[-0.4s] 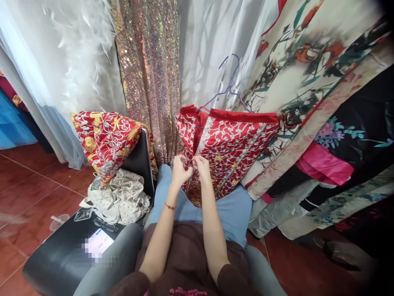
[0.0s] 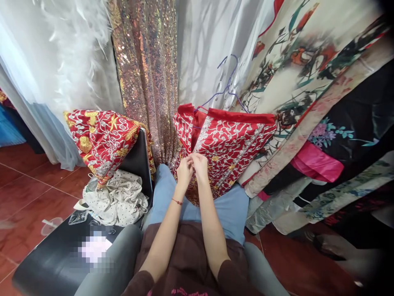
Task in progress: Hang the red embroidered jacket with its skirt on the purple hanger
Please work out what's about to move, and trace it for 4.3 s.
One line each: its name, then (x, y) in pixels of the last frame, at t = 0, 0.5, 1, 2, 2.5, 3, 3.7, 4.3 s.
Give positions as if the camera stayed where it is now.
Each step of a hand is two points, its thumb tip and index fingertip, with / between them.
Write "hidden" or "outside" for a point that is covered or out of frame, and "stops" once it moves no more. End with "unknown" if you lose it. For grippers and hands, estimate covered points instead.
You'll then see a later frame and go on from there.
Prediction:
red embroidered skirt: (219, 151) (218, 153) (211, 155) (216, 150) (215, 151) (214, 151) (211, 153) (211, 153)
left hand: (192, 163)/(194, 160) (195, 162)/(196, 165) (183, 136)/(181, 138) (187, 97)/(187, 107) (188, 100)/(188, 109) (188, 112)/(187, 109) (193, 140)/(190, 138) (193, 130)/(192, 130)
right hand: (191, 155)/(189, 157) (196, 128)/(193, 131) (210, 125)/(212, 130) (240, 119)/(239, 116) (199, 127)/(201, 127) (199, 128)/(199, 127) (194, 124)/(193, 124) (191, 124)/(190, 124)

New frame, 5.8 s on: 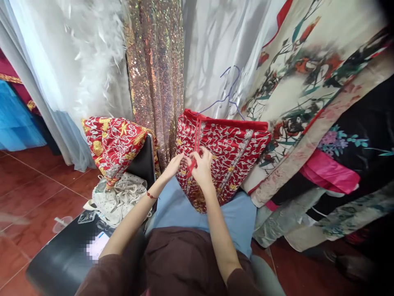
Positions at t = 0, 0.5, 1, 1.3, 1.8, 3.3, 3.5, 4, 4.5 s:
red embroidered skirt: (218, 155) (217, 155) (217, 154) (217, 154) (217, 154) (213, 161) stops
left hand: (183, 153)/(188, 161) (188, 162)/(190, 165) (187, 160)/(193, 164) (190, 164)/(193, 169) (192, 173)/(191, 179) (192, 142)/(193, 144) (192, 141)/(191, 143) (198, 131)/(193, 139) unknown
right hand: (190, 159)/(188, 156) (187, 169)/(184, 169) (185, 169)/(184, 167) (191, 165)/(192, 165) (191, 166)/(191, 167) (193, 134)/(193, 135) (196, 130)/(194, 132) (202, 134)/(200, 136) (219, 139)/(217, 136)

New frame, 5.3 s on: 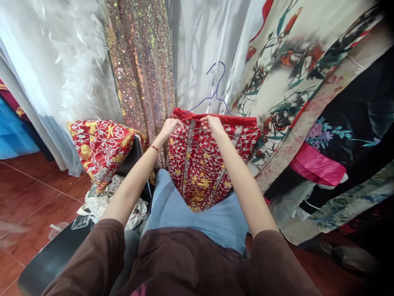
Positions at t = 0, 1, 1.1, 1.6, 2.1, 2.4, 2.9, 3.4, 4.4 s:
red and gold embroidered jacket: (102, 150) (102, 150) (102, 150) (102, 150) (102, 150) (102, 150) (102, 150) (87, 150) (168, 146)
left hand: (179, 121)/(181, 124) (187, 119)/(186, 121) (186, 118)/(186, 120) (177, 112)/(177, 114) (177, 114)/(179, 112) (180, 109)/(180, 106) (168, 154)/(169, 155) (152, 151)/(157, 152) (176, 111)/(171, 104)
right hand: (203, 120)/(200, 121) (193, 119)/(190, 119) (194, 119)/(192, 118) (210, 118)/(206, 117) (244, 126)/(247, 124) (249, 123)/(250, 120) (167, 130)/(167, 117) (104, 142)/(99, 142) (170, 91)/(172, 95)

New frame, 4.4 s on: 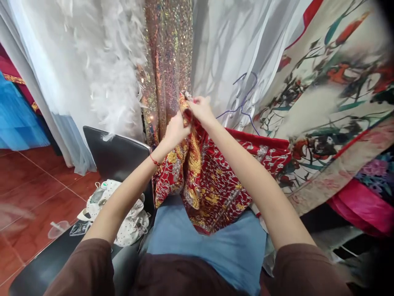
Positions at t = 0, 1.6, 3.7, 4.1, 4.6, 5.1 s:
red and gold embroidered jacket: (180, 160) (186, 138) (184, 127) (259, 128) (284, 134) (218, 130)
left hand: (192, 123)/(187, 114) (226, 108)/(223, 112) (188, 110)/(186, 104) (199, 120)/(189, 119) (268, 114)/(277, 105) (269, 118)/(257, 124)
right hand: (189, 100)/(190, 104) (228, 129)/(233, 135) (251, 131)/(252, 134) (284, 137)/(284, 138) (309, 139)/(304, 140) (265, 126)/(261, 129)

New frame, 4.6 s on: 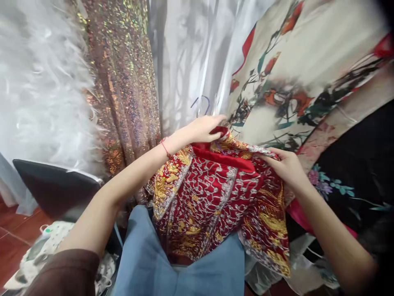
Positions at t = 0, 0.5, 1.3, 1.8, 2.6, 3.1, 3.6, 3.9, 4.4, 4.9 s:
red and gold embroidered jacket: (237, 152) (181, 150) (176, 150) (176, 153) (180, 172) (180, 173) (200, 174) (203, 175) (199, 178) (199, 174)
left hand: (220, 134)/(227, 125) (224, 136)/(216, 142) (218, 141)/(212, 146) (225, 137)/(216, 143) (217, 145)/(219, 142) (217, 146)/(218, 145) (216, 143)/(218, 144) (208, 145)/(221, 145) (166, 192)/(167, 196) (193, 195)/(193, 198)
right hand: (258, 155)/(256, 155) (222, 145)/(220, 146) (222, 159)/(221, 160) (241, 180)/(241, 181) (225, 184)/(226, 178) (223, 185)/(221, 184) (185, 191)/(181, 188) (189, 191)/(187, 189) (190, 194)/(189, 197) (193, 191)/(190, 188)

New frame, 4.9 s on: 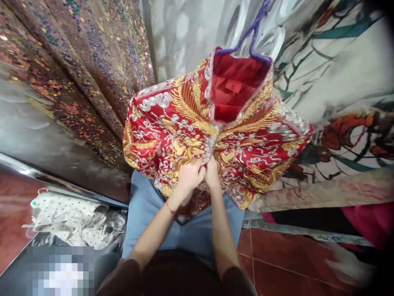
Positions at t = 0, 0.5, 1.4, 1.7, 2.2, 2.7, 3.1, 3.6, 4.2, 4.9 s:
left hand: (202, 167)/(201, 169) (200, 162)/(200, 162) (185, 186)/(185, 183) (188, 187)/(187, 186) (188, 188)/(182, 192) (190, 189)/(185, 192) (190, 187)/(187, 189) (191, 190)/(187, 193) (189, 188)/(188, 183) (189, 188)/(187, 182)
right hand: (202, 161)/(198, 156) (203, 160)/(200, 158) (191, 190)/(194, 187) (191, 191)/(193, 187) (191, 191)/(196, 183) (193, 191)/(198, 182) (193, 191)/(197, 184) (194, 189)/(197, 184) (193, 187)/(190, 191) (191, 185)/(193, 190)

